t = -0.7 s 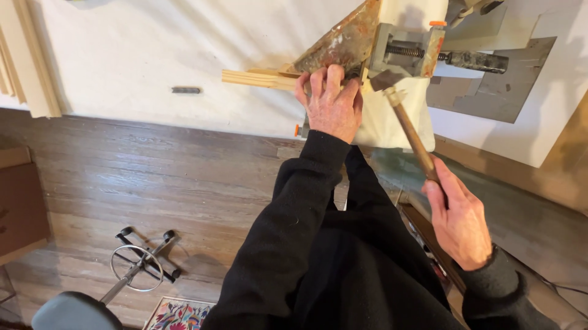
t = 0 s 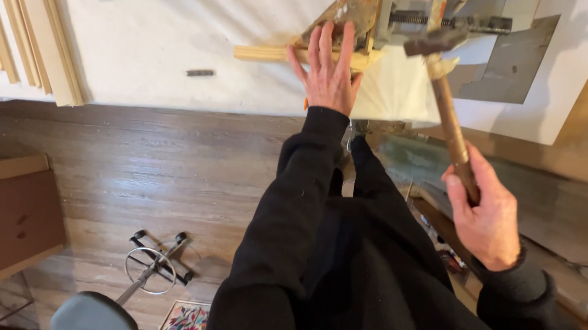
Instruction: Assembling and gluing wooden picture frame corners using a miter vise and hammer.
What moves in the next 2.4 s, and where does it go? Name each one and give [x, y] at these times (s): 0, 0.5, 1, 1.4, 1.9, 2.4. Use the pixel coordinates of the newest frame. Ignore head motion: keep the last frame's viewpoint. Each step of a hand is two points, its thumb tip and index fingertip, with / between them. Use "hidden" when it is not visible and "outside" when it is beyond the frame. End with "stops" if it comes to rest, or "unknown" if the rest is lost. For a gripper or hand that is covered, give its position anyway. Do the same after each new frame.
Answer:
wooden-handled hammer: [449, 115] [443, 109] [422, 106] [413, 110] [434, 105] [428, 104]
right hand: [450, 179]/[463, 145] [441, 173]/[444, 160] [431, 159]/[434, 153] [427, 158]/[432, 151] [437, 164]/[440, 160] [434, 158]/[441, 153]

